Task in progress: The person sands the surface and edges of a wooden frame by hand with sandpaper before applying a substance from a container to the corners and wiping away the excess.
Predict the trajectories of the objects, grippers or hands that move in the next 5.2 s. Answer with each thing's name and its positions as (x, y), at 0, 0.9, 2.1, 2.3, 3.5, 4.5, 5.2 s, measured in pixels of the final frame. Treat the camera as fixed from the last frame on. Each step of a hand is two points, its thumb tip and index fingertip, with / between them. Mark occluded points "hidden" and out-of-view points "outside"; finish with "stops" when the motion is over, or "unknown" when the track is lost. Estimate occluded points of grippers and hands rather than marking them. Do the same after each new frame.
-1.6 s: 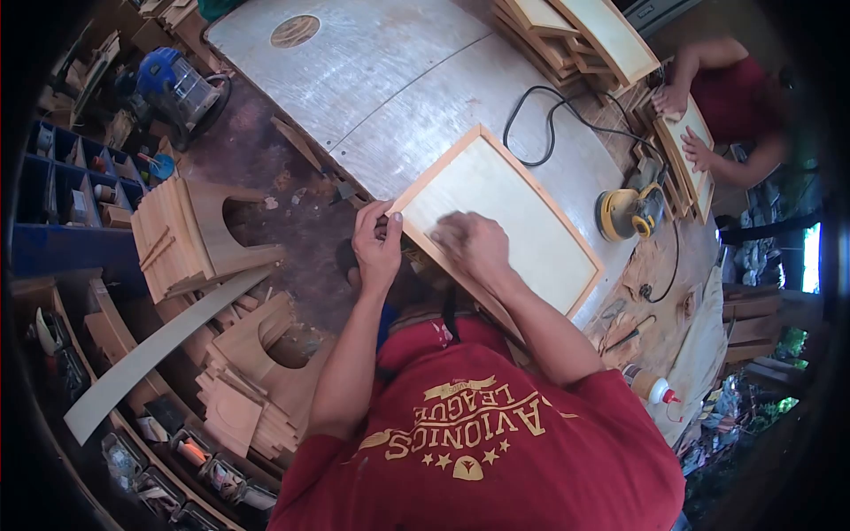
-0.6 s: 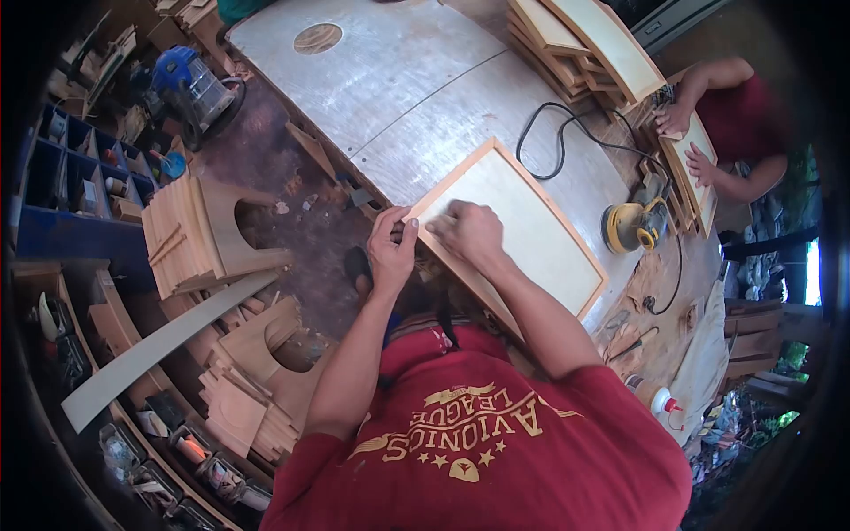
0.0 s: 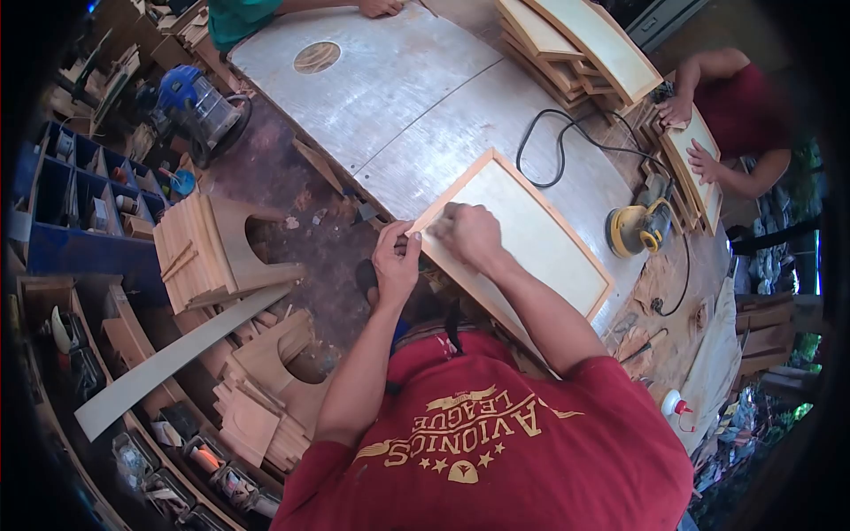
folded piece of sandpaper: (441, 227) (475, 196) (519, 222) (514, 220) (493, 281) (446, 243) (532, 331)
right hand: (432, 232)/(447, 221) (468, 198)/(479, 197) (508, 217)/(532, 220) (504, 220)/(528, 226) (482, 287)/(502, 280) (436, 240)/(456, 240) (551, 343)/(551, 330)

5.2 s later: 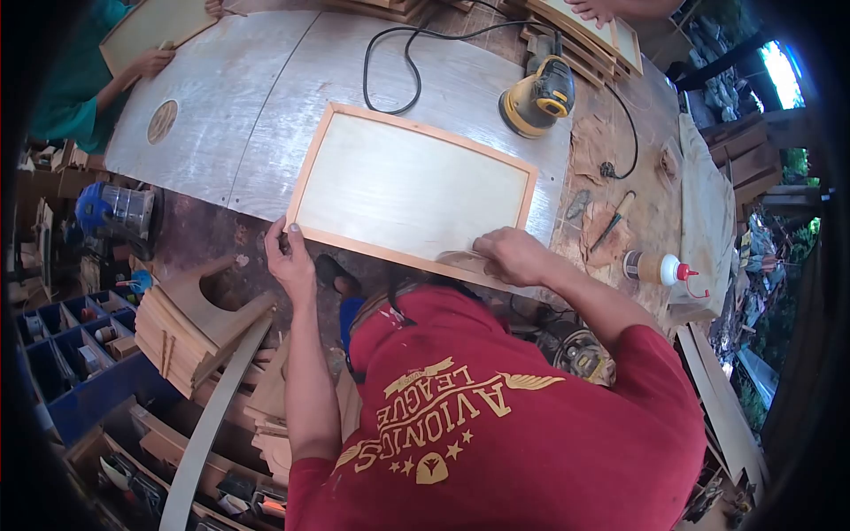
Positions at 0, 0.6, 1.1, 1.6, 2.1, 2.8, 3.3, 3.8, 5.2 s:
folded piece of sandpaper: (462, 262) (476, 260) (435, 253) (447, 249) (338, 173) (440, 182) (470, 168) (441, 164) (430, 154)
left hand: (292, 227)/(283, 217) (294, 227)/(284, 218) (293, 226)/(282, 217) (292, 226)/(283, 217) (293, 226)/(284, 217) (297, 200)/(286, 182) (305, 195)/(299, 175) stops
right hand: (490, 264)/(483, 251) (501, 272)/(497, 262) (446, 265)/(449, 254) (450, 265)/(452, 253) (332, 201)/(344, 195) (440, 203)/(467, 173) (469, 175)/(480, 168) (432, 177)/(452, 159) (413, 170)/(443, 151)

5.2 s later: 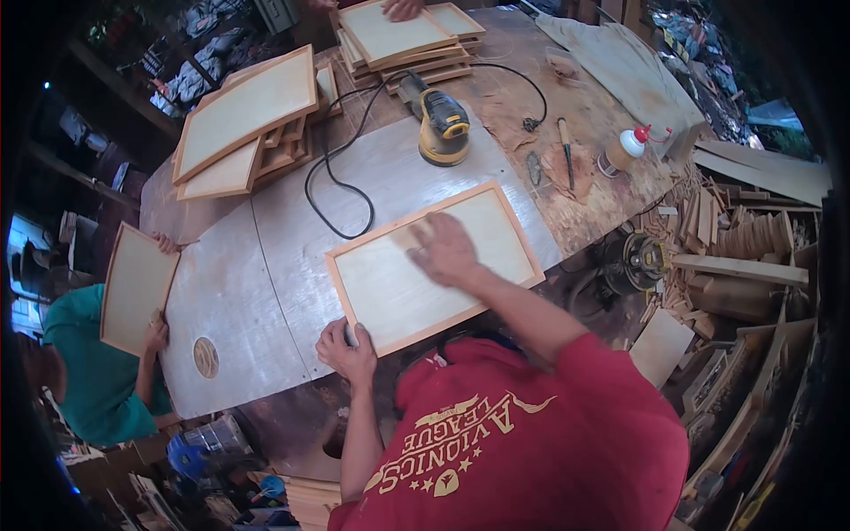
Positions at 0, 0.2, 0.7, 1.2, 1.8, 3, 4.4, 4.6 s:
folded piece of sandpaper: (412, 235) (437, 226) (421, 233) (404, 274) (476, 306) (463, 313) (377, 350) (416, 338)
left hand: (360, 328)/(346, 320) (359, 327)/(345, 320) (358, 328)/(346, 321) (359, 328)/(346, 321) (358, 327)/(345, 320) (356, 323)/(341, 320) (346, 292)/(331, 284) (344, 290)/(329, 282)
right hand: (411, 255)/(418, 225) (419, 246)/(428, 220) (416, 248)/(422, 222) (414, 284)/(407, 263) (492, 315)/(479, 304) (477, 316)/(464, 307) (390, 353)/(378, 348) (427, 340)/(413, 334)

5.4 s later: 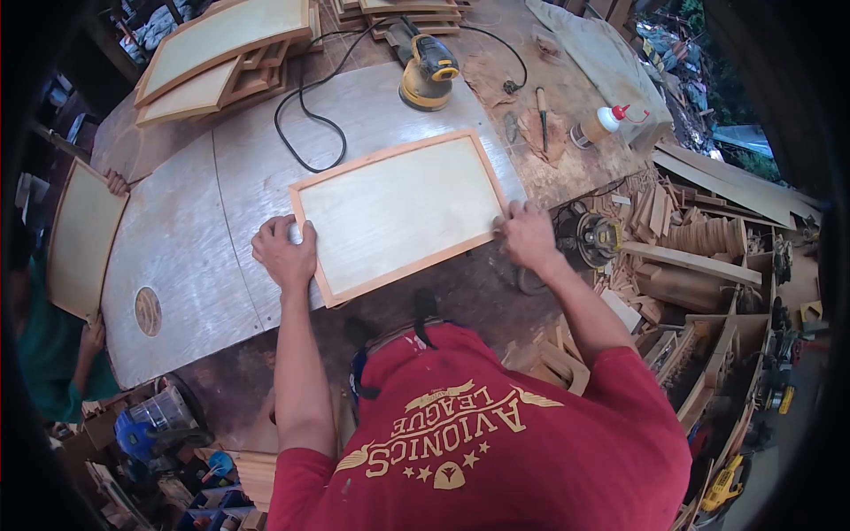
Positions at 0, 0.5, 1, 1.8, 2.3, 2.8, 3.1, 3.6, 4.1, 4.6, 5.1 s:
folded piece of sandpaper: (501, 227) (431, 260) (389, 277) (428, 262) (531, 197) (502, 193) (505, 207) (508, 199) (492, 160) stops
left hand: (307, 226)/(294, 220) (305, 225)/(292, 221) (305, 228)/(291, 224) (307, 229)/(291, 220) (404, 284)/(403, 267) (448, 266)/(445, 249) (482, 252)/(481, 232) stops
right hand: (505, 232)/(502, 229) (437, 268)/(432, 260) (398, 285)/(390, 275) (428, 267)/(425, 259) (528, 201)/(526, 191) (497, 190)/(498, 185) (499, 204)/(504, 204) (500, 195)/(506, 195) (481, 157)/(489, 155) (474, 142)/(481, 141) (474, 139)/(478, 137)

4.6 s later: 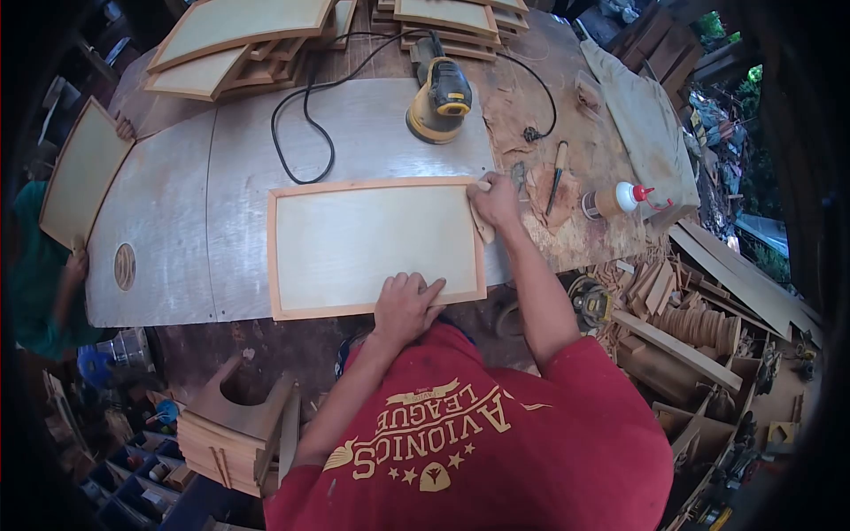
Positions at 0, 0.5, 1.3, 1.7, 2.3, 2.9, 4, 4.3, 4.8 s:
folded piece of sandpaper: (481, 206) (481, 207) (485, 232) (481, 207) (495, 243) (478, 204) (393, 185) (428, 184) (284, 194)
right hand: (468, 189)/(478, 189) (469, 187)/(477, 183) (473, 220)/(481, 217) (471, 197)/(481, 195) (485, 229)/(492, 227) (468, 190)/(478, 190) (387, 187)/(392, 181) (426, 187)/(431, 180) (282, 198)/(287, 185)

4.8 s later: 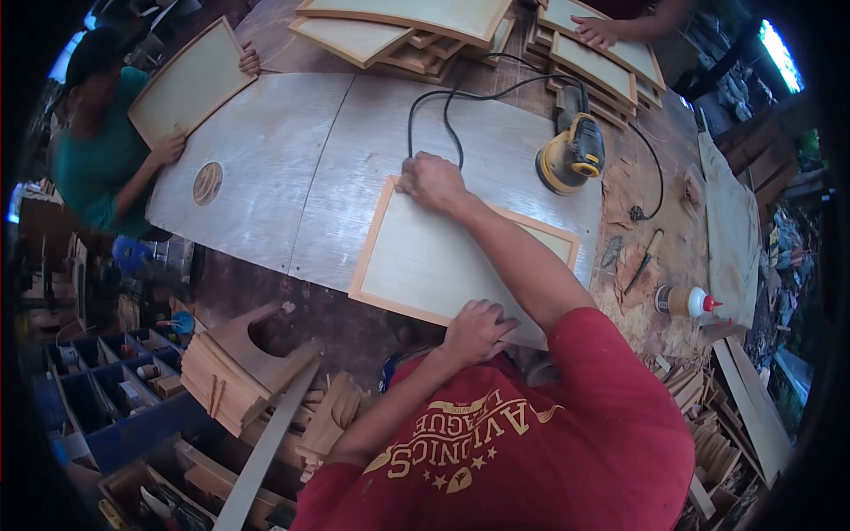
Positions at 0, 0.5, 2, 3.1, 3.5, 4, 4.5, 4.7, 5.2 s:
folded piece of sandpaper: (404, 185) (406, 186) (503, 212) (420, 211) (405, 196) (392, 217) (394, 205) (369, 273) (362, 318)
left hand: (505, 345)/(515, 323) (503, 345)/(515, 322) (506, 345)/(516, 322) (369, 308)/(345, 267) (368, 306)/(358, 258) (368, 306)/(360, 260) (368, 307)/(361, 261) (367, 307)/(360, 262) (359, 304)/(361, 263)
right hand: (402, 188)/(409, 177) (407, 191)/(413, 182) (503, 216)/(509, 210) (415, 215)/(419, 206) (404, 197)/(413, 198) (387, 216)/(389, 219) (388, 204)/(393, 212) (368, 261)/(374, 265) (362, 296)/(363, 300)

